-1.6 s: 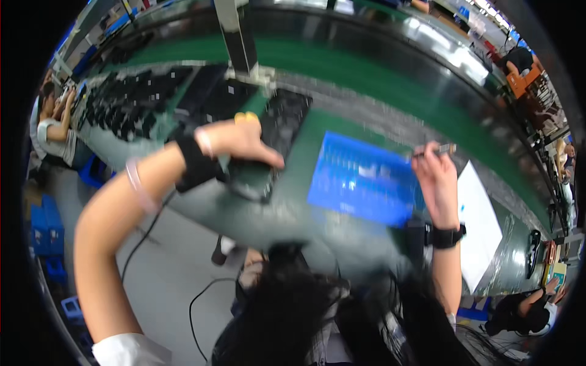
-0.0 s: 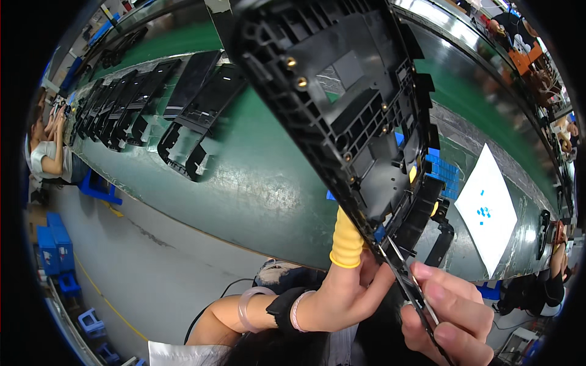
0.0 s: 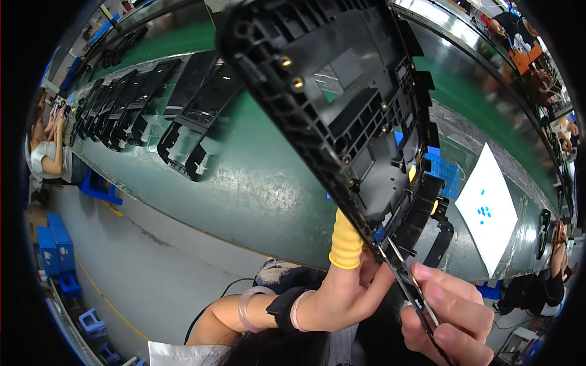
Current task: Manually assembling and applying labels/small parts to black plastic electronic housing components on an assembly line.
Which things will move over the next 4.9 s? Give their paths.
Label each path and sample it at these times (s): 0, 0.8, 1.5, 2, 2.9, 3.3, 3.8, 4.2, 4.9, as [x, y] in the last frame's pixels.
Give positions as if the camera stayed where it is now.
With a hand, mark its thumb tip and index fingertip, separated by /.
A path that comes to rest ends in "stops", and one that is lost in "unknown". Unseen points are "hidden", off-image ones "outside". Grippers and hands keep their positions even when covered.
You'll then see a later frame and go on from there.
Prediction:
black plastic housing: [364, 128] [352, 135] [338, 137] [343, 135] [375, 137] [378, 138] [350, 142] [328, 133] [315, 100]
metal tweezers: [417, 297] [460, 253] [415, 283] [456, 279] [469, 262] [450, 280] [459, 257] [479, 245] [488, 240]
small blue film tab: [380, 234] [374, 237] hidden hidden [394, 226] [387, 224] [385, 226] [467, 228] [480, 229]
left hand: [402, 266]/[392, 208] [390, 254]/[385, 192] [382, 261]/[366, 209] [383, 261]/[368, 191] [380, 260]/[383, 198] [375, 255]/[380, 193] [390, 259]/[343, 192] [376, 245]/[332, 175] [256, 157]/[232, 103]
right hand: [389, 310]/[453, 328] [471, 248]/[497, 243] [397, 291]/[448, 286] [460, 303]/[504, 279] [406, 234]/[415, 216] [405, 232]/[409, 218] [398, 231]/[407, 223] [468, 227]/[476, 218] [486, 236]/[488, 234]

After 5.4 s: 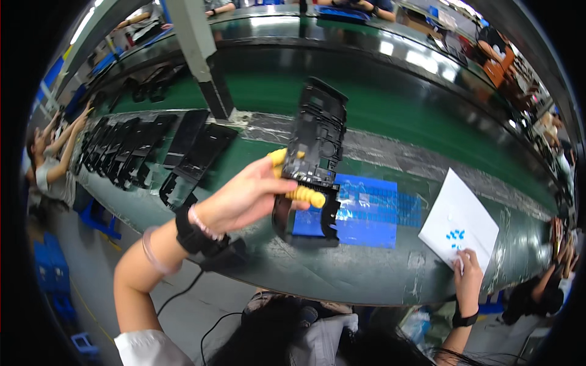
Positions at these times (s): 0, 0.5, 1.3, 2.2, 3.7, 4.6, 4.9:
black plastic housing: [313, 160] [327, 48] [322, 92] stops
metal tweezers: [461, 264] hidden hidden [418, 191] [405, 205] [218, 248] [176, 239]
left hand: [299, 183]/[312, 157] [318, 57]/[321, 57] [311, 102]/[311, 99] [224, 223]/[228, 212] [217, 222]/[222, 214] [236, 245]/[239, 237] [176, 234]/[185, 232]
right hand: [461, 262]/[462, 255] [455, 272]/[459, 260] [460, 259]/[464, 243] [415, 193]/[418, 184] [398, 204]/[395, 197] [247, 238]/[246, 234] [292, 237]/[276, 220]

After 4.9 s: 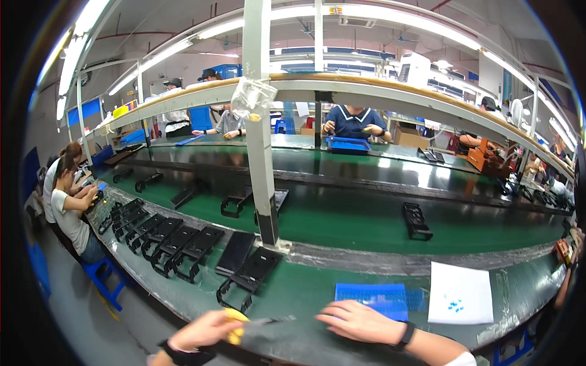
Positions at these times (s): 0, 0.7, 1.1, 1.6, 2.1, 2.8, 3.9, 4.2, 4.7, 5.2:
black plastic housing: [417, 221] [417, 221] [417, 221] [417, 221] [417, 221] [417, 221] [417, 221] [417, 221] [471, 234] [446, 253]
metal tweezers: [261, 322] [177, 47] [216, 58] [226, 58] [226, 58] [226, 58] hidden hidden hidden hidden
metal tweezers: hidden [448, 101] [448, 101] [448, 101] [435, 100] [446, 61] [442, 281] [488, 259] [484, 238] [505, 278]
left hand: [240, 324]/[245, 324] [170, 81]/[170, 82] [217, 84]/[215, 88] [183, 96]/[180, 93] [168, 108]/[168, 107] [191, 66]/[199, 66] [345, 219]/[329, 208] [344, 230]/[331, 213] [353, 232]/[334, 212] [426, 243]/[424, 232]
right hand: [336, 328]/[324, 316] [394, 170]/[384, 154] [391, 90]/[378, 74] [460, 109]/[460, 100] [448, 107]/[443, 106] [450, 68]/[453, 67] [442, 287]/[442, 283] [481, 265]/[482, 261] [474, 247]/[492, 237] [476, 295]/[498, 253]

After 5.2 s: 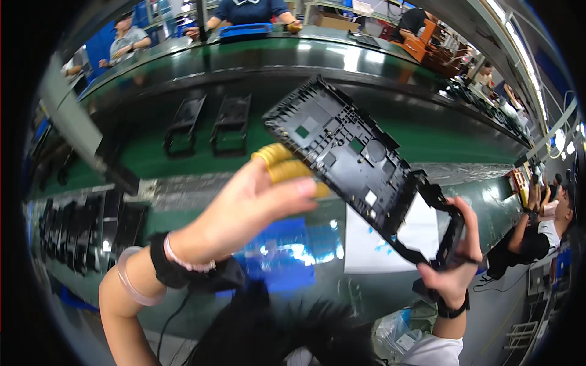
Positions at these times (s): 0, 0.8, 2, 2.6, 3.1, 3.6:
black plastic housing: [366, 169] [330, 286] [391, 108] [382, 116] stops
metal tweezers: [467, 260] outside [408, 119] hidden hidden hidden
black plastic housing: [233, 121] [233, 121] [233, 121] [285, 107] [340, 121] [470, 229]
black plastic housing: [185, 124] [185, 124] [185, 124] [232, 114] [259, 176] [447, 208]
left hand: [308, 183]/[312, 151] outside [236, 142]/[222, 133] [244, 131]/[214, 107] [257, 226]/[217, 164] [443, 232]/[433, 194]
right hand: [415, 266]/[458, 199] outside/[472, 343] [390, 130]/[411, 124] [281, 126]/[323, 101] [347, 151]/[382, 121] [462, 243]/[484, 233]

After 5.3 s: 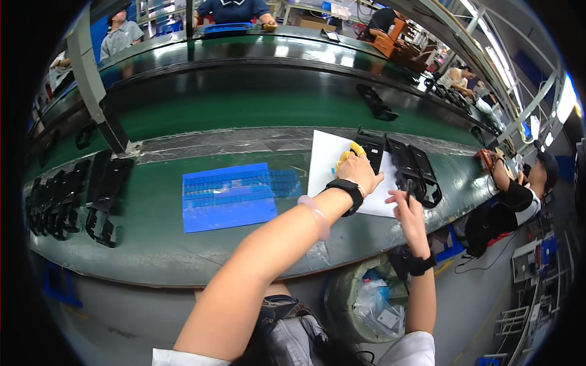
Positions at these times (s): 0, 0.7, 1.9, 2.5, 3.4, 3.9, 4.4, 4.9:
metal tweezers: [408, 194] [387, 181] [263, 170] [265, 171] [255, 171] [257, 175] [259, 173] [207, 184]
black plastic housing: [368, 154] [380, 173] stops
black plastic housing: [110, 197] [110, 197] [185, 198] [186, 200] [185, 198] [185, 198] [186, 197] [188, 193]
small blue film tab: hidden hidden [231, 189] [231, 189] [231, 189] [231, 189] [229, 188] [177, 206]
left hand: [381, 174]/[354, 156] [155, 188]/[135, 177] [177, 211]/[183, 190] [178, 213]/[183, 192] [177, 214]/[183, 192] [177, 214]/[183, 193] [177, 213]/[182, 191] [179, 217]/[183, 184]
right hand: [397, 193]/[391, 193] [387, 175]/[374, 191] [260, 170]/[266, 166] [264, 170]/[269, 167] [251, 171]/[260, 164] [254, 172]/[263, 167] [256, 171]/[264, 165] [205, 181]/[217, 168]

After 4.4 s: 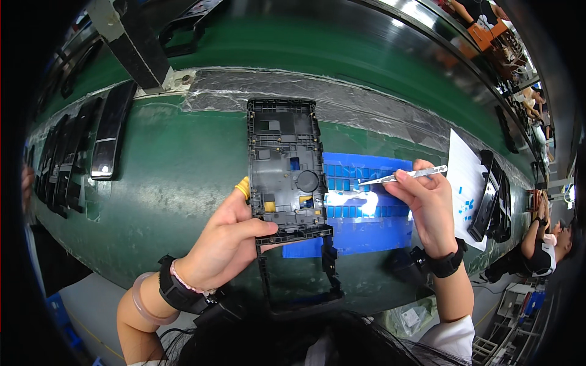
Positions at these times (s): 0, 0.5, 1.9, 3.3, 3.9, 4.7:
metal tweezers: [403, 177] [360, 201] [351, 203] [361, 197] [354, 197] [373, 301]
black plastic housing: [288, 194] [308, 197] [311, 198] [324, 196] [317, 202] [226, 179]
small blue film tab: [356, 185] [287, 228] [276, 226] [285, 223] [280, 226] [288, 239]
left hand: [273, 226]/[277, 177] [287, 245]/[285, 171] [289, 251]/[286, 171] [289, 222]/[301, 211] [279, 228]/[271, 226] [270, 266]/[273, 227]
right hand: [401, 174]/[410, 166] [362, 200]/[384, 179] [352, 193]/[377, 176] [362, 203]/[390, 164] [350, 203]/[380, 166] [369, 319]/[430, 323]

